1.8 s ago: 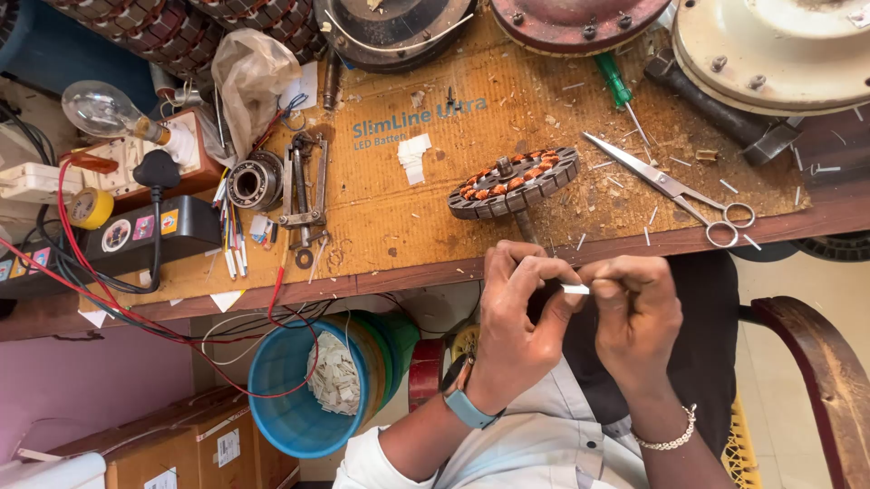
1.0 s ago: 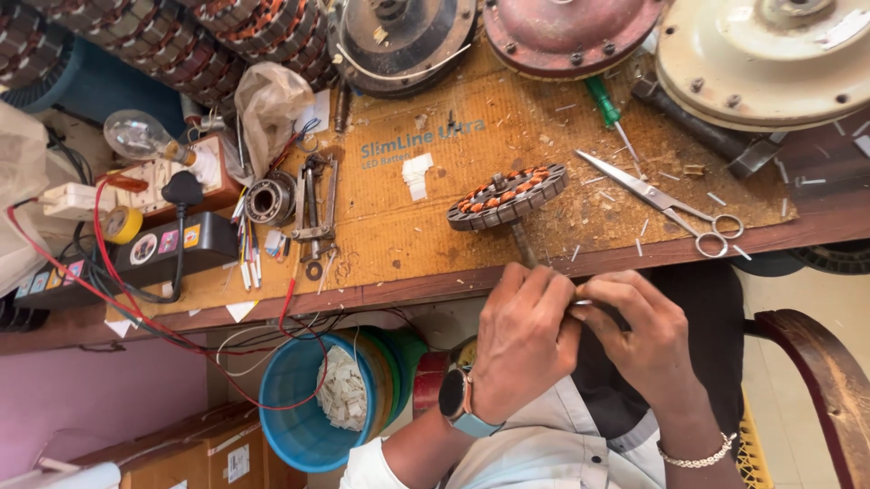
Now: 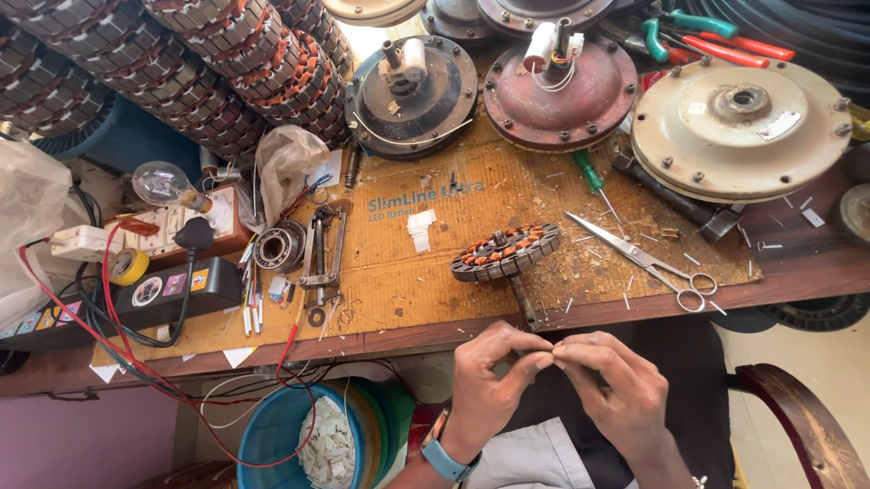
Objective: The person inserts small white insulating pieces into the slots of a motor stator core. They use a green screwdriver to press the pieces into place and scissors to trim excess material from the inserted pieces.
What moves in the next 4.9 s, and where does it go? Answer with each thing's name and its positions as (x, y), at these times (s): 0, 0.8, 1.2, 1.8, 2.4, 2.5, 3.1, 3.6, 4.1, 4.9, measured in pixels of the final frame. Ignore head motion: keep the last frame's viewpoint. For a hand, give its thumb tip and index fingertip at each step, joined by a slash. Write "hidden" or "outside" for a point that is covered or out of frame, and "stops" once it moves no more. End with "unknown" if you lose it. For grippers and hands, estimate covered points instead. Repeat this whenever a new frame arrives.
motor stator with copper windings and shaft: (506, 253) (506, 253) (506, 253) (506, 253) (506, 253) (506, 253) (506, 253) (506, 253) (506, 253) (506, 273)
small white insulating piece: hidden (549, 349) (549, 352) (549, 355) (542, 379) (549, 381) (552, 391) (551, 409) (605, 350) (537, 305)
left hand: (550, 355)/(546, 346) (541, 350)/(536, 345) (560, 349)/(549, 345) (542, 359)/(535, 347) (537, 368)/(531, 366) (544, 369)/(538, 365) (553, 412)/(544, 377) (546, 415)/(537, 402) (519, 346)/(493, 284) (505, 287)/(503, 257)
right hand: (553, 357)/(563, 348) (558, 352)/(558, 336) (564, 347)/(564, 336) (552, 361)/(549, 345) (677, 348)/(622, 355) (662, 352)/(605, 354) (560, 389)/(559, 383) (562, 403)/(560, 403) (612, 359)/(608, 357) (541, 300)/(538, 291)

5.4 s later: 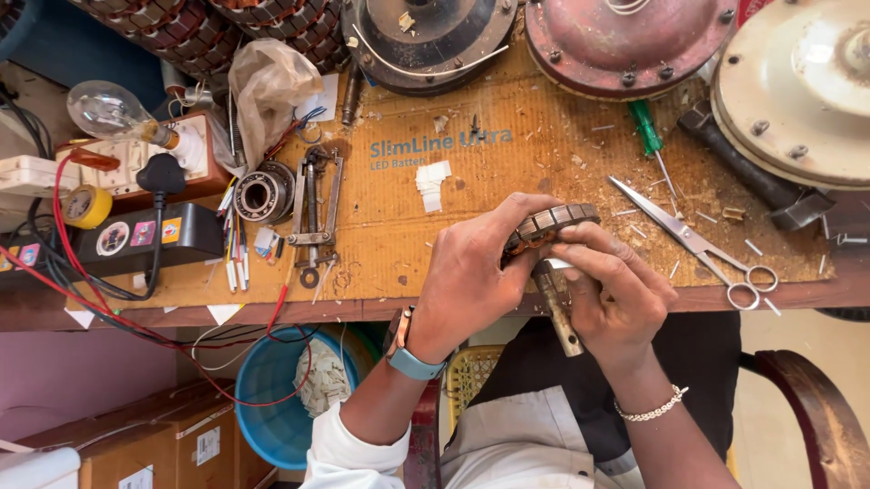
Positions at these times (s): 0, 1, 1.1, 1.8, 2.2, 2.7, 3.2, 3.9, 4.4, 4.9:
motor stator with copper windings and shaft: (544, 225) (551, 230) (552, 230) (545, 241) (544, 250) (549, 252) (559, 251) (560, 246) (558, 248) (554, 238)
small white insulating piece: (557, 264) (574, 239) (568, 242) (558, 253) (556, 262) (560, 266) (566, 261) (568, 258) hidden hidden
left hand: (537, 249)/(553, 197) (552, 249)/(558, 211) (555, 250)/(561, 212) (540, 260)/(555, 222) (548, 276)/(561, 228) (537, 279)/(559, 234) (556, 274)/(555, 227) (554, 271)/(548, 231) (554, 276)/(558, 232) (545, 269)/(550, 237)
right hand: (563, 255)/(565, 246) (585, 237)/(596, 236) (580, 241)/(586, 238) (577, 261)/(574, 244) (576, 270)/(573, 252) (584, 276)/(581, 258) (600, 285)/(585, 264) (586, 279)/(577, 264) (602, 302)/(570, 266) (594, 271)/(559, 254)

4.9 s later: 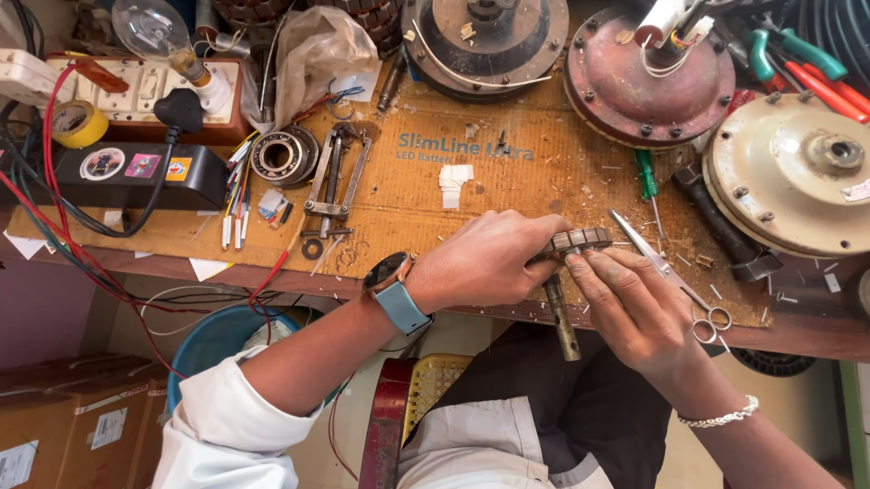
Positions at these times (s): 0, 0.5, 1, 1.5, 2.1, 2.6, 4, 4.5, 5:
motor stator with copper windings and shaft: (563, 243) (560, 239) (556, 277) (570, 277) (574, 267) (577, 266) (584, 263) (575, 261) (585, 263)
left hand: (554, 267)/(561, 241) (546, 268)/(558, 238) (528, 294)/(575, 253) (557, 305)/(586, 249) (579, 298)/(576, 259) (580, 299)/(576, 262) (565, 292)/(599, 252) (559, 288)/(585, 248) (558, 285)/(592, 255)
right hand: (596, 274)/(575, 252) (581, 272)/(567, 252) (572, 294)/(590, 247) (571, 288)/(599, 255) (575, 291)/(600, 262) (579, 294)/(604, 258) (615, 301)/(605, 293) (601, 302)/(595, 298) (597, 291)/(591, 294)

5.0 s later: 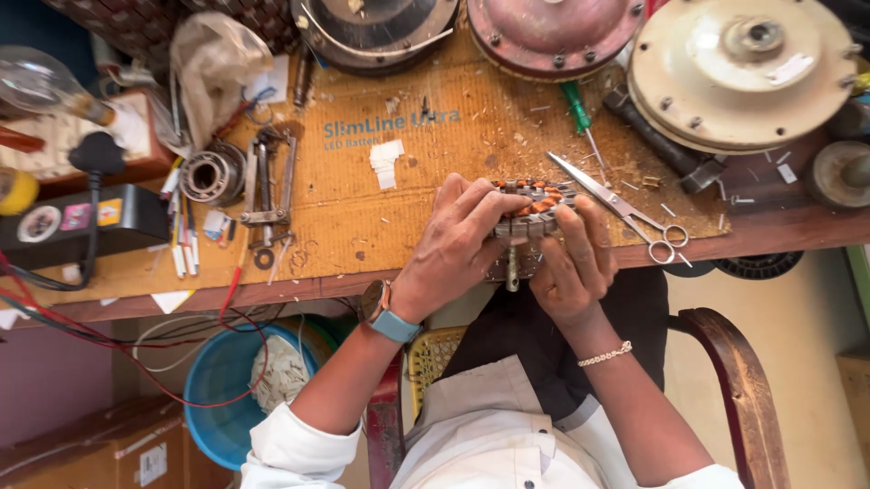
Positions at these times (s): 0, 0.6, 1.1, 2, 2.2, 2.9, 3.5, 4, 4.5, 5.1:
motor stator with copper windings and shaft: (527, 211) (511, 221) (507, 215) (503, 211) (505, 210) (520, 210) (526, 205) (528, 206) (528, 211) (532, 213)
green-handled screwdriver: (583, 121) (583, 121) (583, 121) (591, 117) (659, 176) (560, 277) (540, 279) (539, 279) (538, 279) (530, 277)
left hand: (505, 239)/(523, 201) (514, 240)/(497, 203) (510, 240)/(497, 207) (506, 249)/(498, 208) (507, 251)/(497, 209) (506, 242)/(522, 215) (507, 236)/(529, 208) (516, 239)/(526, 211) (514, 241)/(528, 214) (517, 244)/(537, 217)
right hand: (550, 235)/(543, 240) (521, 232)/(526, 203) (515, 240)/(526, 212) (617, 127)/(598, 96) (658, 183)/(636, 154) (540, 273)/(554, 248) (532, 279)/(543, 252) (525, 273)/(538, 249) stops

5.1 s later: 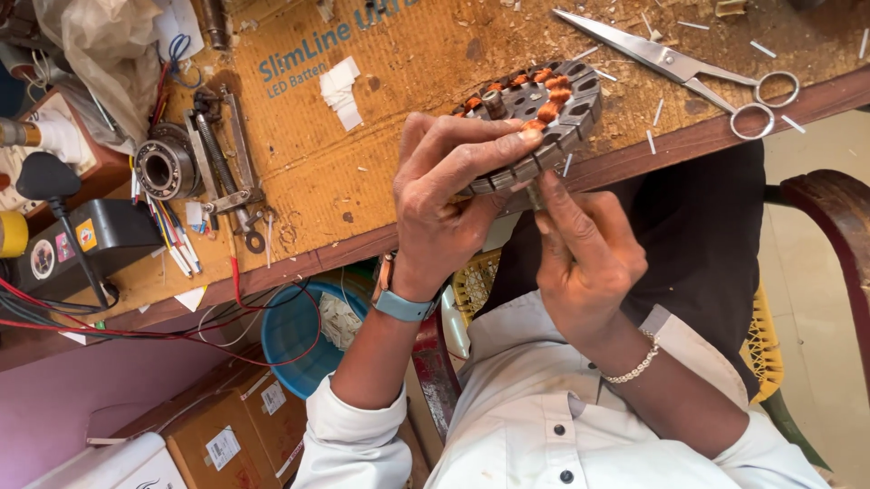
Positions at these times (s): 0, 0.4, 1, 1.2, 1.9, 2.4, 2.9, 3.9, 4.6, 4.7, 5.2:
motor stator with copper windings and shaft: (526, 125) (531, 121) (502, 116) (502, 113) (503, 114) (517, 117) (545, 108) (536, 123) (550, 99) (548, 92) (545, 78)
green-handled screwdriver: (546, 206) (588, 217) (627, 1) outside (787, 23) (784, 158) (733, 164) (766, 155) (729, 128) (727, 123) (682, 141)
left hand: (516, 172)/(530, 133) (506, 176)/(527, 129) (517, 172)/(499, 125) (507, 175)/(497, 131) (528, 170)/(501, 128) (534, 162)/(516, 115) (531, 142)/(582, 91) (485, 161)/(527, 89) (521, 134)/(595, 35) (522, 142)/(577, 36) (513, 130)/(561, 63)
right hand: (538, 207)/(548, 171) (587, 219)/(588, 195) outside outside (750, 126)/outside (732, 166)/(783, 116) (695, 183)/(773, 149) (750, 164)/(766, 129) (696, 131)/(725, 105) (694, 126)/(721, 101) (628, 140)/(662, 108)

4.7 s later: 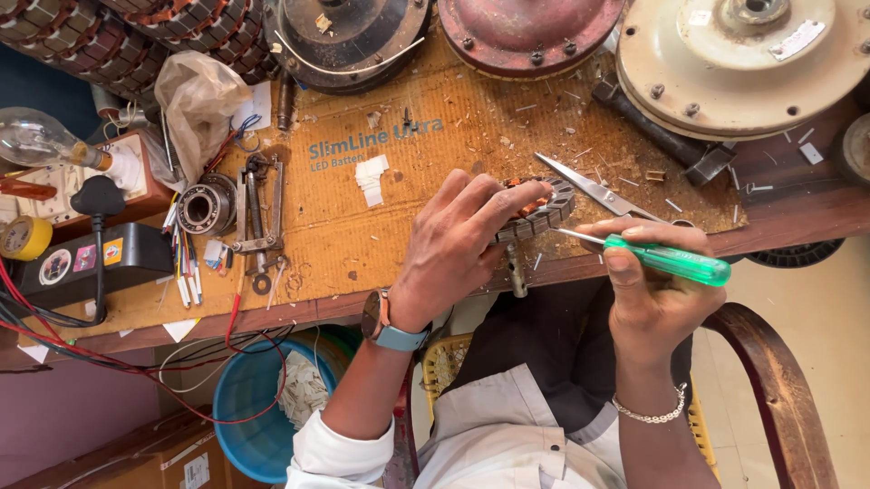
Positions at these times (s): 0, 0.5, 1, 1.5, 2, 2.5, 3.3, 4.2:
motor stator with copper windings and shaft: (522, 211) (520, 200) (518, 197) (509, 208) (507, 203) (506, 215) (512, 218) (500, 218)
green-handled screwdriver: (633, 250) (606, 257) (574, 295) (588, 266) (594, 282) (690, 169) (541, 121) (541, 121)
left hand: (500, 243)/(543, 181) (495, 233)/(531, 195) (513, 235)/(538, 191) (513, 232)/(535, 191) (514, 238)/(534, 195) (513, 251)/(525, 198) (491, 257)/(508, 204) (482, 249)/(455, 184)
right hand: (613, 248)/(632, 237) (571, 250)/(594, 234) (544, 277)/(573, 267) (548, 254)/(570, 241) (550, 270)/(575, 250) (637, 175)/(639, 160) (538, 237)/(514, 175) (646, 232)/(660, 207)

